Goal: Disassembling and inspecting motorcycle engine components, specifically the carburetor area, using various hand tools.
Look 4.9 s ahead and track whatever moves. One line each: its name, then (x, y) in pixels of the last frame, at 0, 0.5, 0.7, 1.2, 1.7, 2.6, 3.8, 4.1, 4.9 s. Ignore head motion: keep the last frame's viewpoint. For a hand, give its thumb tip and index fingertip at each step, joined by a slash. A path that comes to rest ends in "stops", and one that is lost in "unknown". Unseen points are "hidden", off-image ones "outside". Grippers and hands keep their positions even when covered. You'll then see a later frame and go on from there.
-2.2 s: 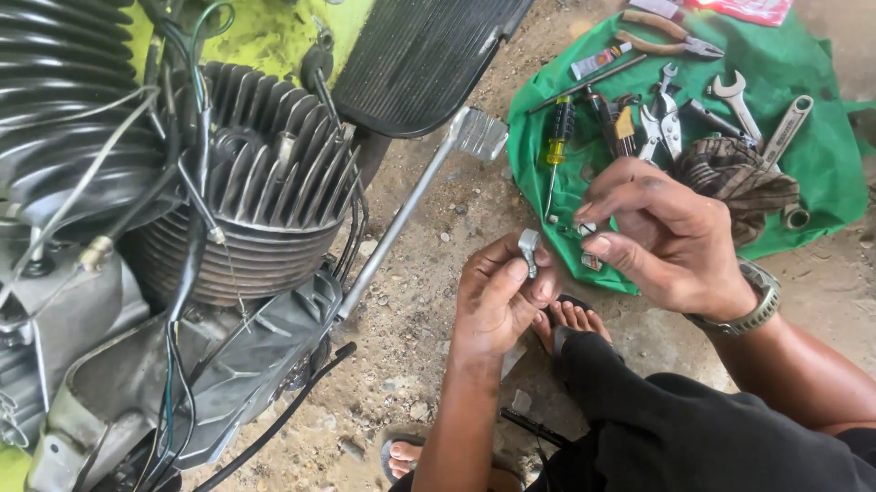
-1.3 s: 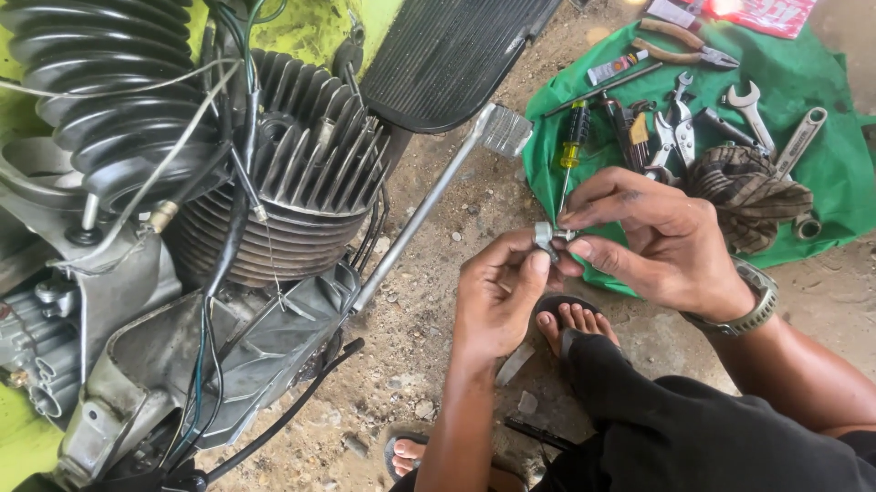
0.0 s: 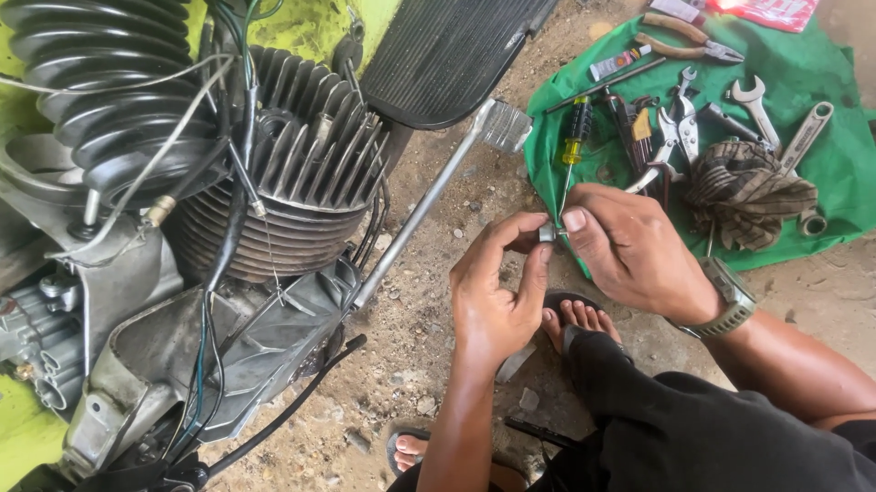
grey metal banjo fitting: (546, 232) (548, 234) (549, 233) (524, 248) (502, 243) (529, 250) outside outside outside
small metal bolt: (561, 230) (565, 231) (565, 230) (534, 246) (511, 245) (538, 254) (356, 420) (268, 488) (88, 427)
left hand: (542, 246)/(543, 216) (542, 246)/(540, 217) (545, 247)/(543, 218) (522, 260)/(525, 238) (498, 257)/(502, 238) (525, 263)/(526, 241) outside outside outside
right hand: (572, 214)/(579, 246) (587, 217)/(566, 236) (580, 215)/(566, 238) (547, 238)/(549, 263) (519, 251)/(531, 264) (547, 254)/(542, 252) (354, 443)/(362, 420) outside/(275, 487) outside

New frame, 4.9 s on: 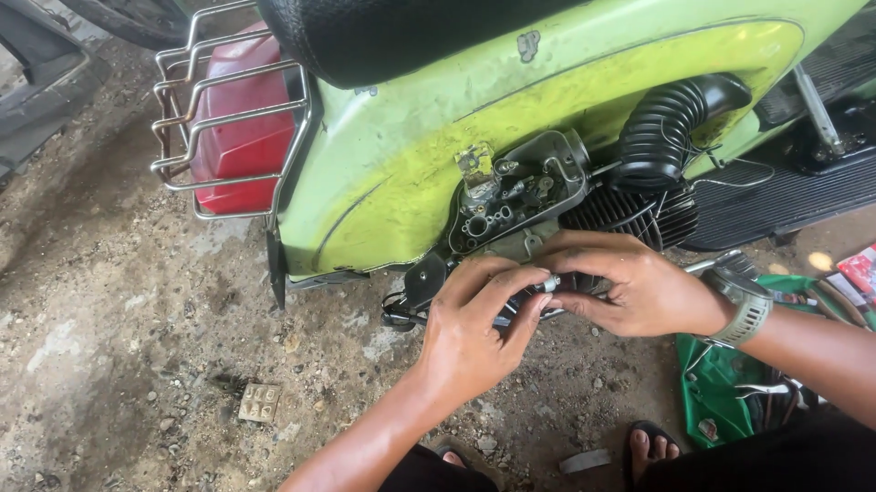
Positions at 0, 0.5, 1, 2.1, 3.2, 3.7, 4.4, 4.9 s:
grey metal banjo fitting: (550, 284) (481, 218) (492, 215) hidden hidden hidden hidden hidden
small metal bolt: (558, 218) (512, 164) hidden (637, 147) (625, 125) hidden hidden hidden
left hand: (538, 291)/(548, 272) (478, 232)/(475, 203) (497, 222)/(490, 201) (574, 176)/(558, 155) (592, 165)/(588, 159) (553, 165)/(552, 138) (566, 164)/(561, 151) (556, 164)/(551, 144)
right hand: (558, 301)/(540, 282) (547, 178)/(530, 157) (512, 182)/(511, 162) (620, 145)/(583, 162) (603, 126)/(596, 170) (752, 78)/(749, 98) (815, 389)/(824, 400) (596, 205)/(603, 190)

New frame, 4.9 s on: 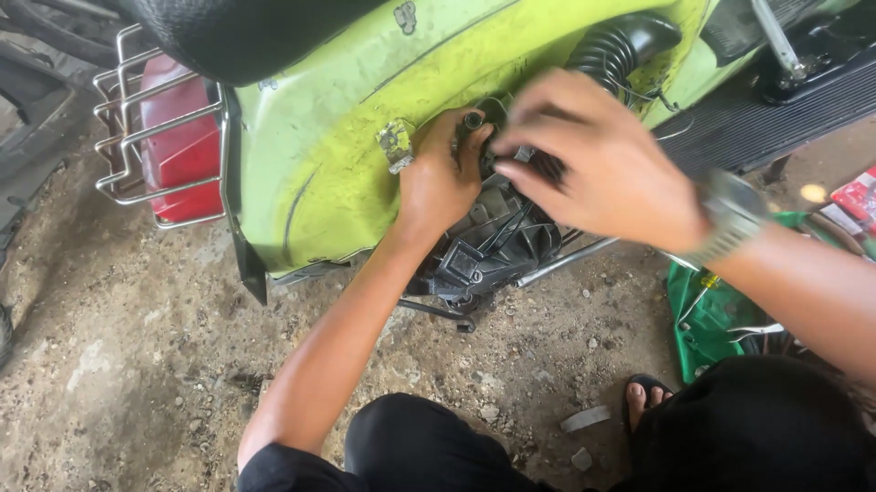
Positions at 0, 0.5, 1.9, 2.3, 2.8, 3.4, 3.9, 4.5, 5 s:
grey metal banjo fitting: hidden hidden (492, 100) (482, 131) (476, 135) (482, 131) (486, 127) (488, 142) (506, 132)
black rubber fuel hose: (471, 122) (463, 139) (469, 126) hidden hidden hidden hidden hidden hidden
left hand: (480, 134)/(471, 115) (468, 156)/(461, 116) (467, 132)/(457, 114) (457, 143)/(468, 118) (452, 148)/(465, 119) (462, 154)/(471, 132) (470, 144)/(473, 120) (477, 149)/(478, 133) (473, 151)/(486, 137)
right hand: (504, 168)/(509, 152) (470, 158)/(467, 141) (500, 117)/(483, 80) (510, 128)/(477, 114) (524, 124)/(487, 115) (510, 125)/(490, 119) (494, 142)/(478, 101) (513, 120)/(493, 110) (556, 127)/(506, 96)

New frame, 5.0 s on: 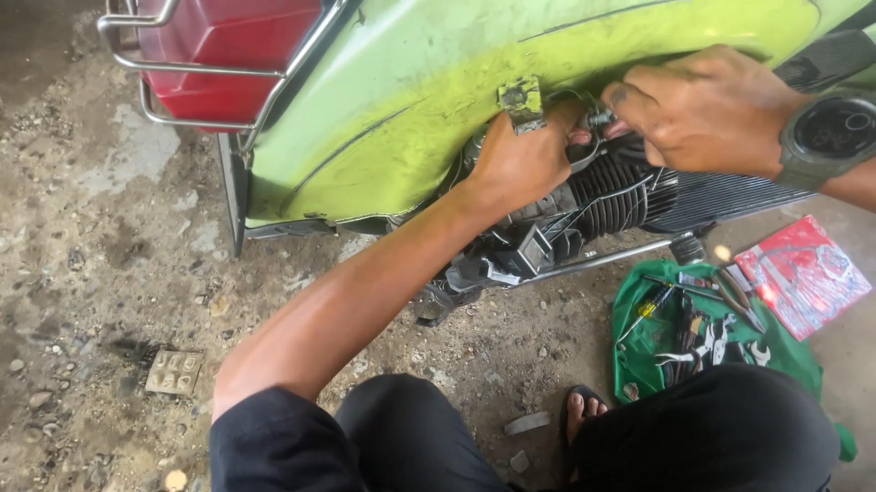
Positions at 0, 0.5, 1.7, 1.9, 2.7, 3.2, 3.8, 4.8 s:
left hand: (562, 128)/(581, 117) (561, 130)/(584, 118) (555, 126)/(578, 112) (563, 126)/(582, 107) (559, 132)/(588, 106) (571, 137)/(588, 125) (599, 111)/(595, 107) (584, 135)/(580, 125)
right hand: (653, 124)/(618, 79) (658, 119)/(635, 112) (636, 108)/(604, 77) (646, 92)/(612, 70) (605, 146)/(660, 102) (618, 121)/(654, 153) (633, 94)/(664, 139) (648, 97)/(580, 88)

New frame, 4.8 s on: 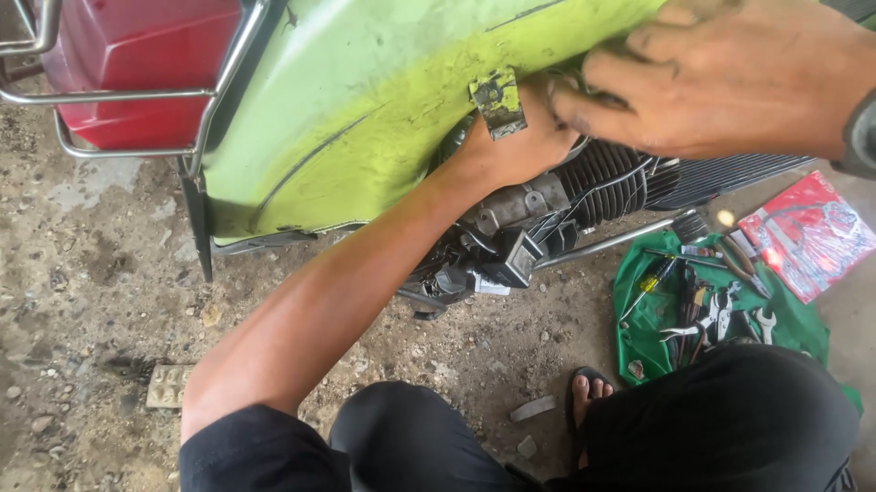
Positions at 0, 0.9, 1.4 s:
left hand: (573, 117)/(569, 106) (573, 104)/(580, 115) (576, 100)/(590, 103)
right hand: (643, 74)/(568, 67) (627, 96)/(626, 93) (619, 110)/(644, 96)

